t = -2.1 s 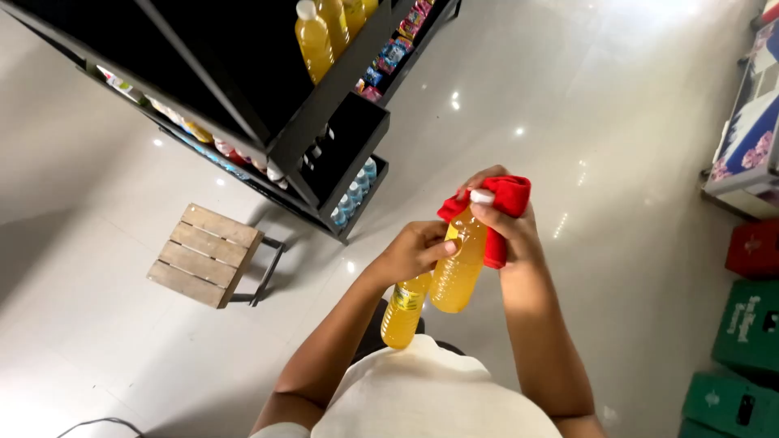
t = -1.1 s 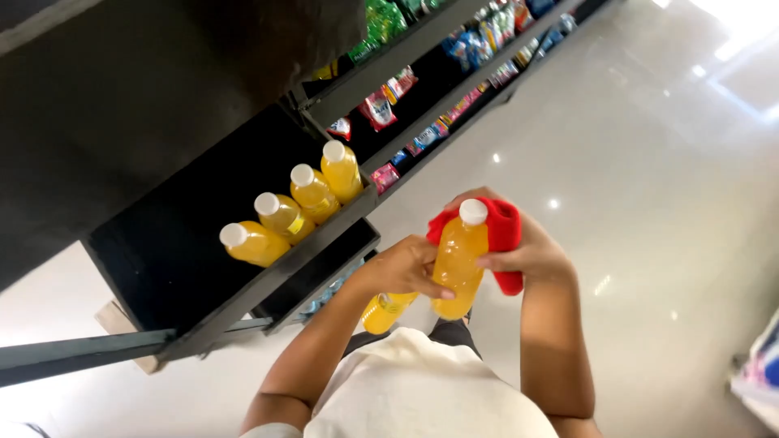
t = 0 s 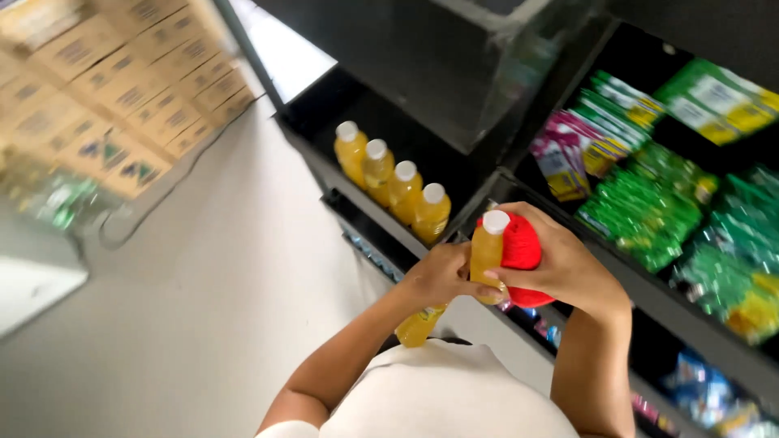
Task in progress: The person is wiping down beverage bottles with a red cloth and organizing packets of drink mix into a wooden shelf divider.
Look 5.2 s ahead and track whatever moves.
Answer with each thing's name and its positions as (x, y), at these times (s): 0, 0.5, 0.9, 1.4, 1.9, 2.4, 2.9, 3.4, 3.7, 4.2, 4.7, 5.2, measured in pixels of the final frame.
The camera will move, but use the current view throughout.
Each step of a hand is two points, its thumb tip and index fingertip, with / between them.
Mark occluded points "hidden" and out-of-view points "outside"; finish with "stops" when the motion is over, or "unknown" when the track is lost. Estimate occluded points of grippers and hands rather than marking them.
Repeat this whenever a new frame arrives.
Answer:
red cloth: (521, 249) (538, 192) (505, 186) (469, 191) (498, 299) (539, 316) (580, 292) (630, 289) (540, 318) (591, 270) (659, 218) (473, 146)
yellow juice bottle with white cap: (488, 257) (503, 204) (482, 180) (449, 188) (456, 191) stops
yellow juice bottle with white cap: (420, 324) (456, 343) (460, 332) (452, 316) (477, 320) (504, 324) (496, 277) (535, 334) (457, 282) (511, 309) (516, 190) (425, 150)
left hand: (501, 300)/(468, 279) (488, 280)/(453, 246) (483, 274)/(476, 267) (472, 256)/(467, 250) (469, 255)/(467, 249) (514, 271)/(509, 273) (561, 299)/(510, 267) (571, 327)/(550, 298) (528, 296)/(472, 277) (554, 324)/(533, 287) (565, 227)/(522, 190) (464, 176)/(438, 132)
right hand: (491, 277)/(492, 219) (500, 207)/(520, 158) (470, 187)/(505, 149) (457, 206)/(453, 162) (483, 357)/(472, 260) (545, 369)/(492, 289) (564, 303)/(547, 279) (641, 311)/(596, 302) (515, 345)/(520, 286) (601, 288)/(541, 265) (615, 219)/(633, 190) (466, 154)/(478, 122)

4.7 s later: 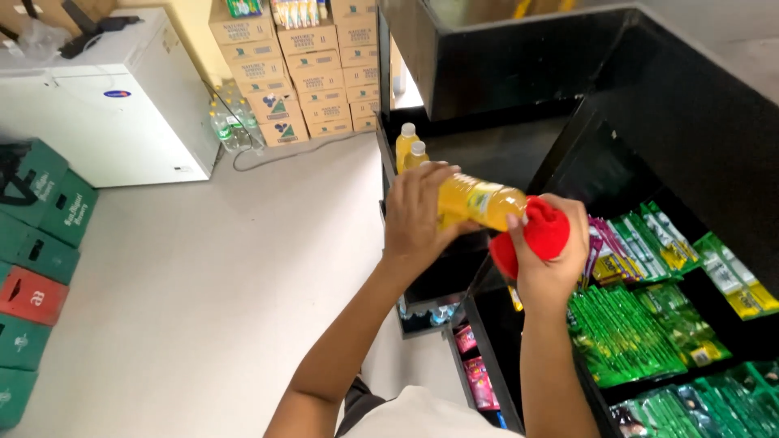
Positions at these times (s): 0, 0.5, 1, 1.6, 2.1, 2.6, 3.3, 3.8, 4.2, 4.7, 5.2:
red cloth: (539, 234) (463, 154) (442, 158) (448, 157) (481, 192) (365, 224) (204, 165) (237, 69) (217, 43) outside outside
yellow juice bottle with white cap: (480, 202) (444, 160) (435, 174) (434, 175) (446, 188) stops
left hand: (484, 224)/(457, 170) (452, 178)/(446, 136) (446, 184)/(444, 159) (442, 177)/(433, 161) (429, 188)/(431, 180) (336, 205)/(349, 206) (184, 160)/(192, 164) (223, 66)/(220, 60) (190, 38)/(189, 37) outside outside
right hand: (504, 216)/(530, 205) (458, 161)/(469, 135) (441, 171)/(446, 149) (434, 164)/(451, 142) (462, 188)/(487, 172) (350, 225)/(356, 210) (196, 158)/(202, 159) (241, 65)/(247, 67) (211, 34)/(219, 37) outside outside

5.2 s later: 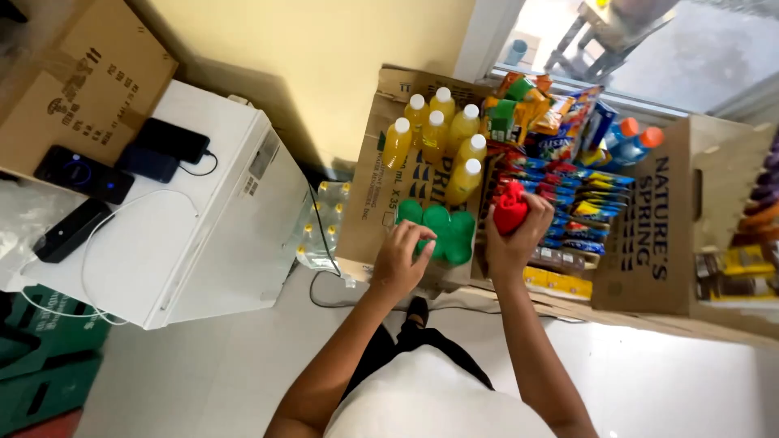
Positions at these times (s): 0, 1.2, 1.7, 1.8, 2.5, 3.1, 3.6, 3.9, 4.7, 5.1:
red cloth: (509, 209) (623, 265) outside outside outside outside outside outside outside outside
yellow juice bottle with white cap: (463, 183) (535, 298) outside outside outside outside outside outside outside outside
left hand: (432, 243)/(433, 240) (572, 265)/(598, 265) outside outside outside outside outside outside outside outside
right hand: (490, 208)/(518, 194) (576, 249)/(658, 242) outside outside outside outside outside outside outside outside

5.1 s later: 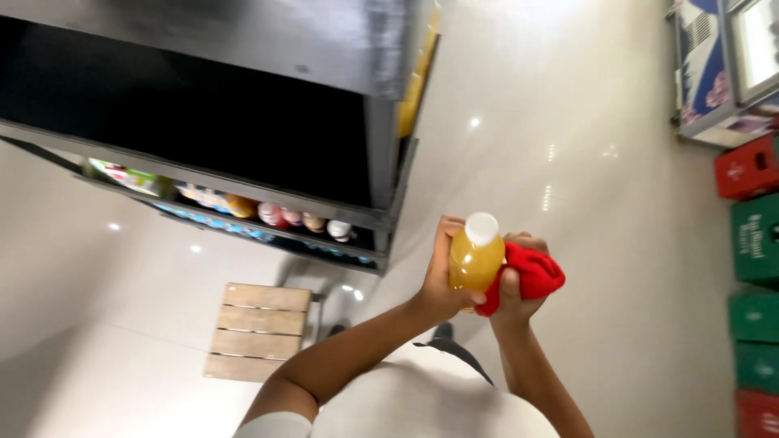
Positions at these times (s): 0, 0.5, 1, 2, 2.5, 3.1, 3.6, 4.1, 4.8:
red cloth: (527, 273) (573, 177) outside outside outside (395, 8) outside (516, 180) outside
yellow juice bottle with white cap: (476, 257) (504, 145) (571, 58) outside outside (374, 51) (417, 46) (477, 41) hidden
left hand: (487, 308)/(473, 239) (493, 144)/(475, 130) (585, 61)/(573, 41) outside (433, 11)/outside (379, 61)/(357, 51) (415, 24)/(392, 23) (513, 209)/(498, 206) outside
right hand: (505, 278)/(508, 249) (542, 198)/(566, 148) outside outside (453, 2)/outside (404, 6)/outside outside (542, 182)/(527, 171) outside

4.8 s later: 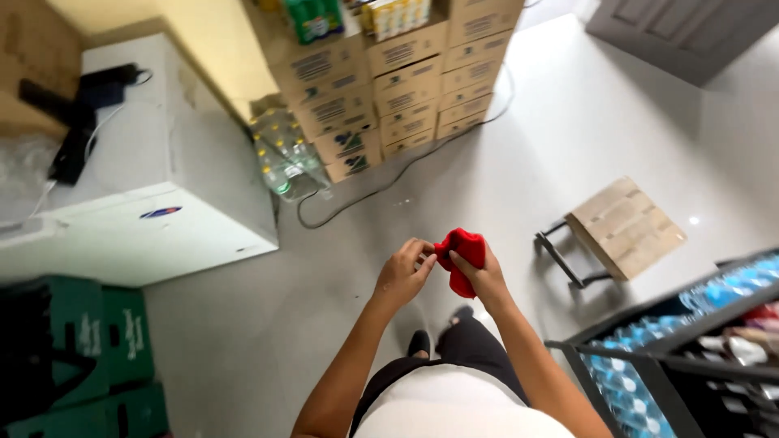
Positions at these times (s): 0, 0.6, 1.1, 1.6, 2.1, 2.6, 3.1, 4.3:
red cloth: (461, 257) (319, 91) (257, 30) outside outside outside outside (456, 278)
yellow juice bottle with white cap: hidden outside outside outside outside outside outside (482, 240)
left hand: (436, 257)/(434, 253) (294, 120)/(290, 113) (247, 52)/(242, 49) outside outside outside outside (482, 243)/(505, 240)
right hand: (448, 251)/(456, 242) (305, 90)/(315, 85) (245, 30)/(252, 21) outside outside outside outside (461, 250)/(471, 271)

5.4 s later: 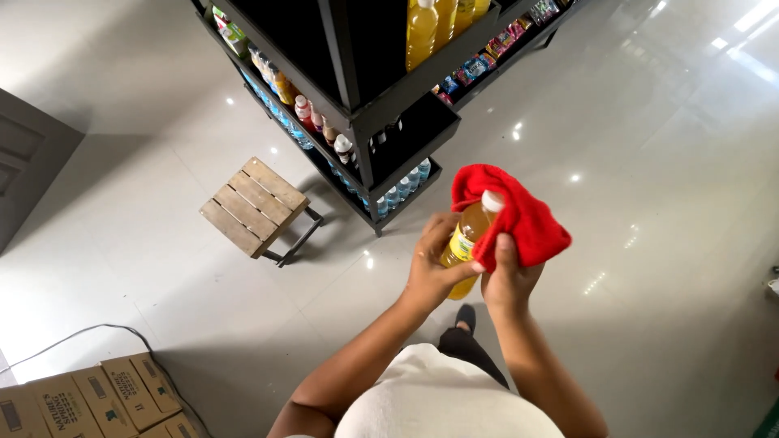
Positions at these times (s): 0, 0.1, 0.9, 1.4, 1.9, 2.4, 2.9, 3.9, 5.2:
red cloth: (517, 219) (528, 203) (543, 179) (543, 101) outside outside outside outside outside
yellow juice bottle with white cap: (470, 243) (480, 228) (474, 152) (491, 52) (501, 39) outside outside outside hidden
left hand: (488, 271)/(473, 232) (493, 243)/(485, 223) (496, 149)/(440, 148) (488, 45)/(519, 36) (526, 60)/(496, 43) (492, 14)/outside outside outside outside
right hand: (504, 226)/(519, 220) (514, 200)/(534, 192) (521, 194)/(531, 163) (519, 101)/(529, 82) outside outside outside outside outside

